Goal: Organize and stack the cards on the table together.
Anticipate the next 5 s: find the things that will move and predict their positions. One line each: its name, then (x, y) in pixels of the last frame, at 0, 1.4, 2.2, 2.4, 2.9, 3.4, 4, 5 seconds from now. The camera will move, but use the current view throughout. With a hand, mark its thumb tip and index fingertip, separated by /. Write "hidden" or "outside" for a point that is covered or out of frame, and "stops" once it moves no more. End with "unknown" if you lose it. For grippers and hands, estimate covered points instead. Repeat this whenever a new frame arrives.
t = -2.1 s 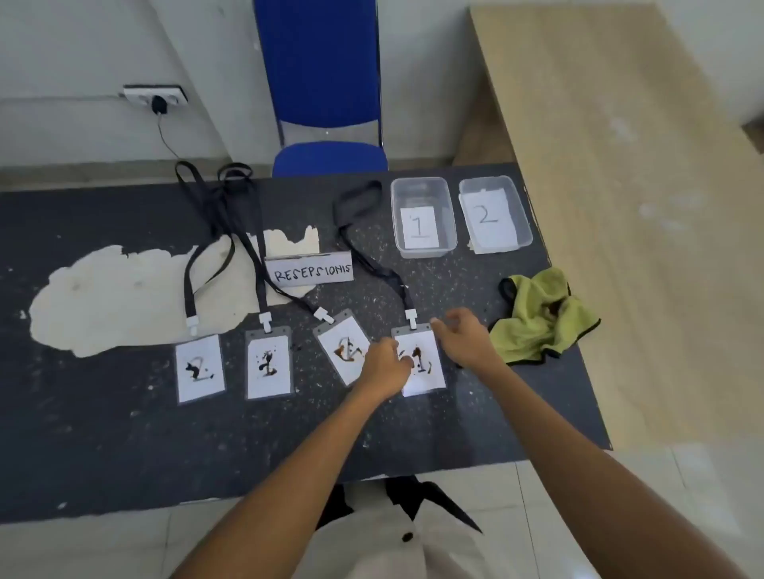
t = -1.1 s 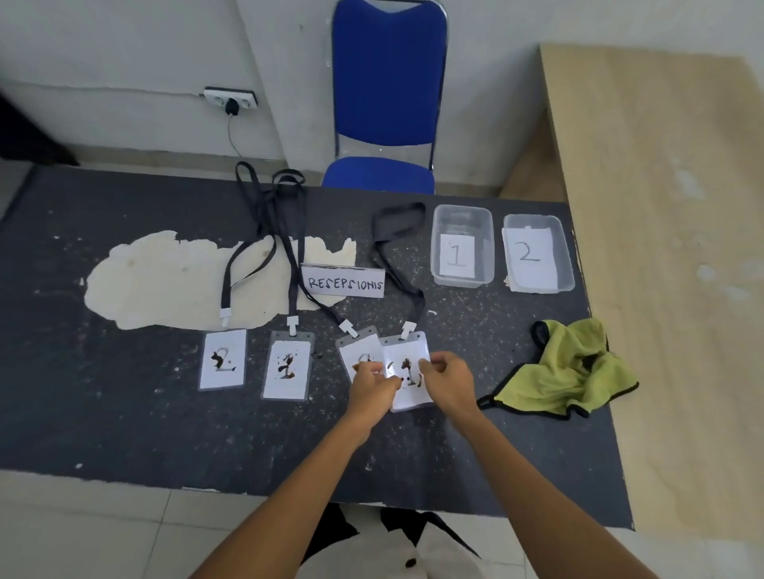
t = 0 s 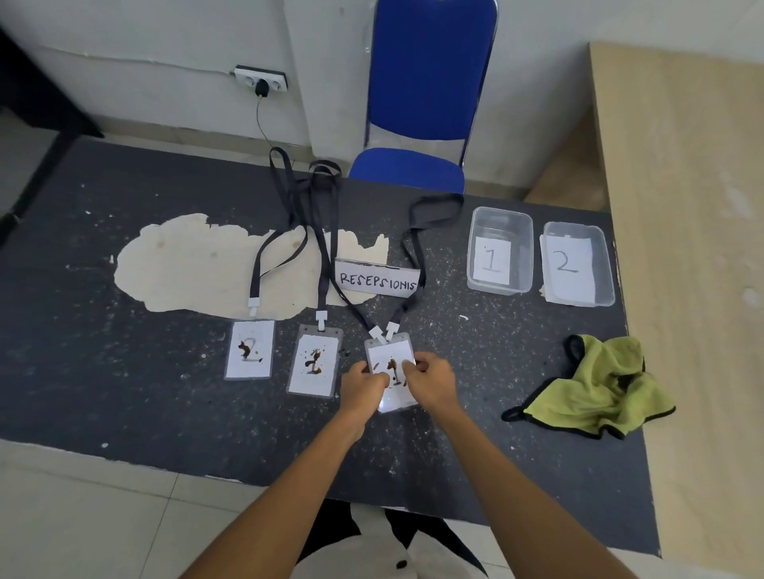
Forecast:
lanyard card marked 1: (393, 372) (312, 353) (251, 344) (250, 346) (253, 350) (249, 357) (249, 352) (241, 370)
left hand: (384, 381)/(384, 367) (297, 367)/(310, 351) (238, 352)/(248, 334) (238, 354)/(246, 338) (243, 349)/(244, 344) (222, 343)/(234, 357) (223, 336)/(234, 336) (250, 263)/(276, 309)
right hand: (409, 365)/(410, 361) (319, 361)/(323, 357) (258, 348)/(267, 338) (244, 350)/(265, 342) (244, 352)/(264, 348) (280, 353)/(267, 355) (280, 346)/(275, 343) (273, 357)/(255, 353)

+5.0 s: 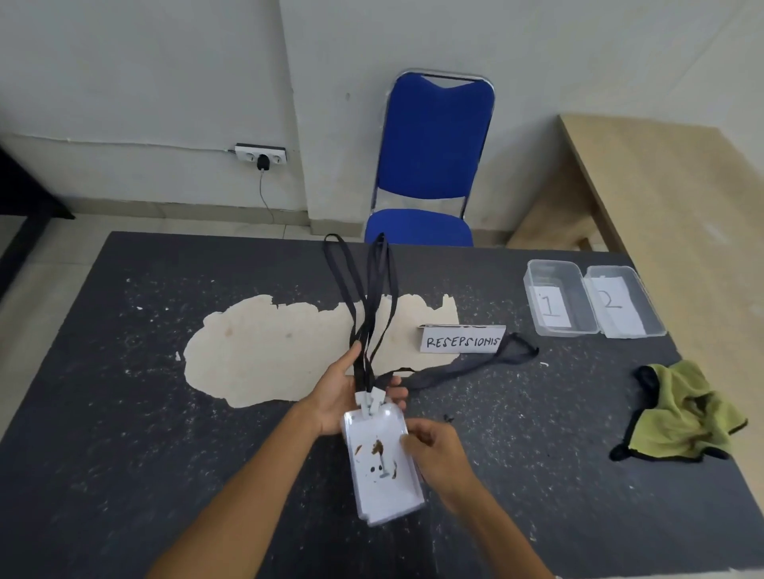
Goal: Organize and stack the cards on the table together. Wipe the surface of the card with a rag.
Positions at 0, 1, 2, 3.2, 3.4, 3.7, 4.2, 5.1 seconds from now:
lanyard card marked 1: (382, 460) (383, 422) (391, 415) (421, 434) (446, 443) (475, 456) (501, 453) (501, 459)
green rag with black trim: (680, 414) (680, 414) (680, 414) (680, 414) (680, 414) (680, 414) (680, 414) (656, 417)
left hand: (368, 343)/(401, 387) (351, 224)/(348, 236) (366, 404)/(366, 397) (393, 424)/(398, 419) (428, 435)/(431, 432) (450, 440)/(462, 437) (468, 416)/(509, 417) (500, 438)/(513, 418)
right hand: (407, 439)/(390, 437) (404, 409)/(394, 407) (419, 400)/(411, 387) (445, 412)/(439, 411) (469, 424)/(460, 413) (498, 439)/(492, 431) (529, 441)/(521, 433) (668, 402)/(671, 408)

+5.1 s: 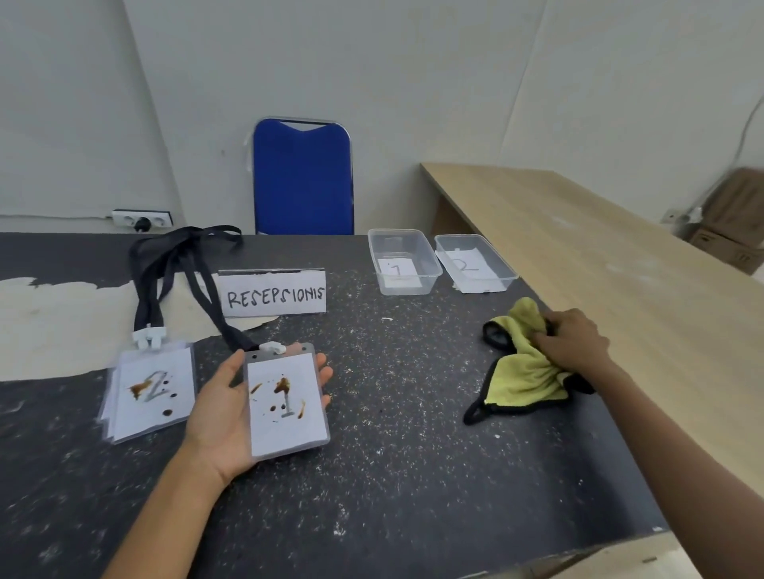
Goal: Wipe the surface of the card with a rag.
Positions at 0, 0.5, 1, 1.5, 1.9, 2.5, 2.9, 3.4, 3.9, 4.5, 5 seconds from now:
lanyard card marked 1: (286, 401) (283, 401) (283, 396) (283, 394) (283, 397) (289, 397) (288, 401) (276, 414) (286, 401) (279, 397) (271, 398)
green rag with black trim: (529, 362) (492, 400) (443, 415) (384, 432) (375, 437) (407, 432) (407, 439) (374, 440) (383, 445) (395, 468) (379, 494)
left hand: (265, 350)/(313, 349) (247, 355)/(302, 354) (237, 350)/(302, 353) (239, 347)/(304, 351) (240, 350)/(306, 352) (245, 348)/(307, 348) (255, 348)/(311, 353) (251, 351)/(308, 360) (246, 351)/(299, 349) (227, 353)/(292, 346) (218, 355)/(288, 347)
right hand: (532, 337)/(537, 342) (455, 334)/(482, 358) (404, 325)/(407, 328) (284, 375)/(280, 361) (276, 410)/(274, 400) (296, 390)/(299, 382) (290, 387)/(288, 383) (247, 389)/(244, 384) (278, 389)/(268, 379) (286, 420)/(279, 413) (259, 450)/(253, 439)

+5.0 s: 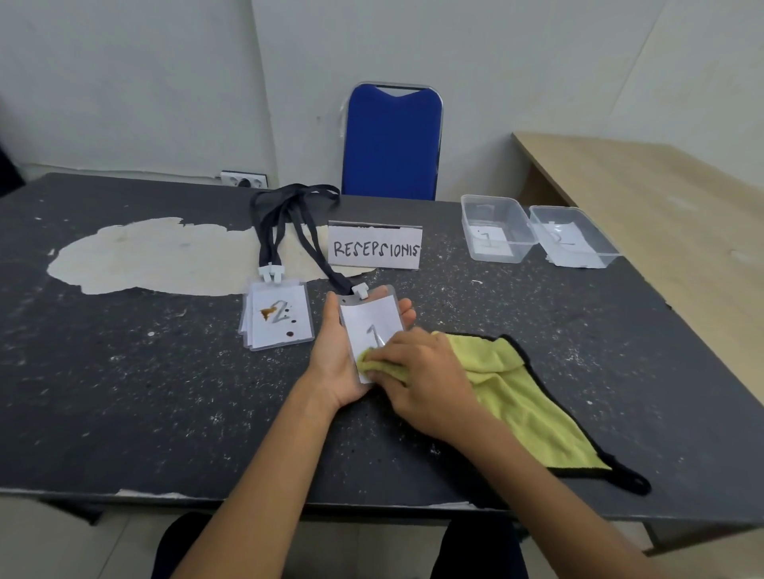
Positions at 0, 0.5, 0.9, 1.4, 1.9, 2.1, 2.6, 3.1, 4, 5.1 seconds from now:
lanyard card marked 1: (374, 335) (381, 336) (385, 338) (383, 344) (387, 345) (388, 347) (409, 350) (476, 352) (505, 333) (497, 328)
green rag with black trim: (513, 398) (534, 391) (542, 392) (511, 379) (520, 382) (556, 381) (683, 401) stops
left hand: (333, 291)/(391, 293) (334, 294)/(401, 301) (340, 293)/(399, 297) (355, 292)/(409, 305) (354, 293)/(410, 307) (347, 294)/(405, 311) (359, 298)/(420, 311) (447, 317)/(459, 317) (479, 294)/(478, 275) (447, 333)/(457, 318)
right hand: (368, 373)/(362, 364) (395, 358)/(389, 350) (409, 340)/(408, 337) (386, 333)/(382, 326) (385, 353)/(376, 348) (418, 379)/(407, 367) (434, 341)/(440, 327) (494, 337)/(490, 342) (530, 321)/(528, 310) (519, 327)/(519, 326)

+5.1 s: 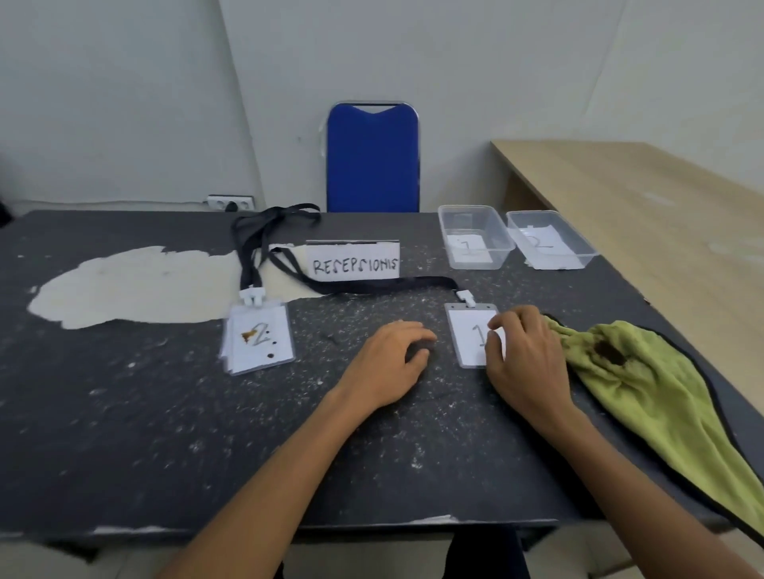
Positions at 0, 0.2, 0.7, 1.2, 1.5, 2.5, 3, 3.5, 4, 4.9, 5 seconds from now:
lanyard card marked 2: (259, 335) (259, 335) (258, 336) (256, 337) (252, 337) (354, 372) (397, 366) (394, 367) (387, 370) (371, 376) (375, 373)
green rag with black trim: (663, 400) (663, 400) (663, 400) (663, 400) (663, 400) (663, 400) (663, 400) (676, 397) (502, 496) (457, 462) (455, 464)
left hand: (426, 344)/(436, 328) (374, 341)/(384, 322) (215, 341)/(210, 332) (221, 343)/(223, 334) (217, 340)/(231, 345) (315, 335)/(362, 338) (366, 328)/(413, 331) (356, 325)/(410, 331) (354, 329)/(399, 330) (370, 330)/(399, 327) (370, 332)/(400, 328)
right hand: (497, 334)/(498, 332) (407, 346)/(409, 339) (291, 347)/(292, 350) (285, 347)/(279, 343) (285, 345)/(273, 342) (400, 386)/(388, 379) (477, 348)/(472, 349) (556, 360)/(559, 349) (417, 387)/(416, 361) (359, 364)/(357, 360) (367, 389)/(367, 387)

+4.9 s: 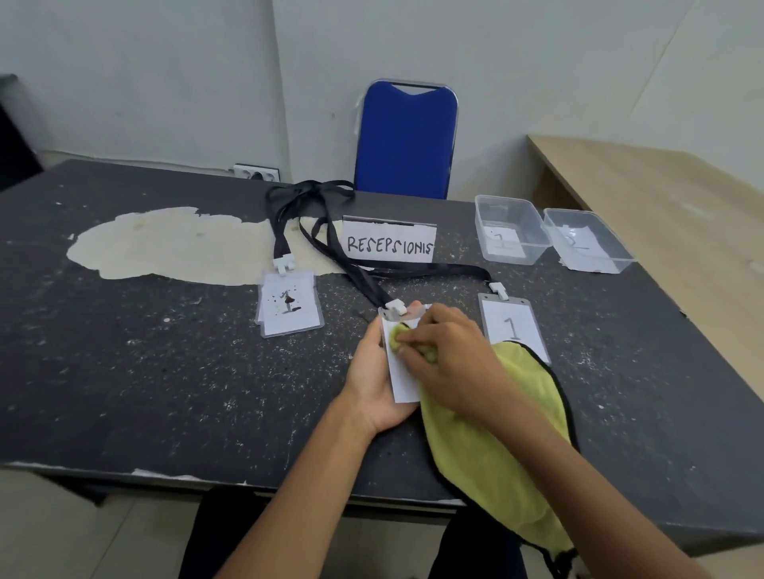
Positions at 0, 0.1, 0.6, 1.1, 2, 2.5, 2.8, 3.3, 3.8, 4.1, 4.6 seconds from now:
green rag with black trim: (495, 448) (495, 449) (505, 441) (518, 410) (542, 410) (547, 416) (552, 416) (561, 428) (555, 444) (556, 454) (565, 444)
left hand: (409, 310)/(438, 310) (409, 312)/(439, 312) (409, 318)/(441, 312) (404, 322)/(438, 312) (416, 303)/(441, 311) (382, 309)/(435, 309) (383, 310)/(438, 311) (375, 309)/(427, 305) stops
right hand: (396, 342)/(392, 339) (403, 368)/(401, 366) (412, 325)/(410, 327) (395, 347)/(383, 352) (426, 324)/(421, 323) (431, 360)/(421, 364) (423, 362)/(417, 370) (428, 355)/(416, 353) (439, 381)/(429, 378) (432, 393)/(423, 391) (420, 377)/(413, 372)

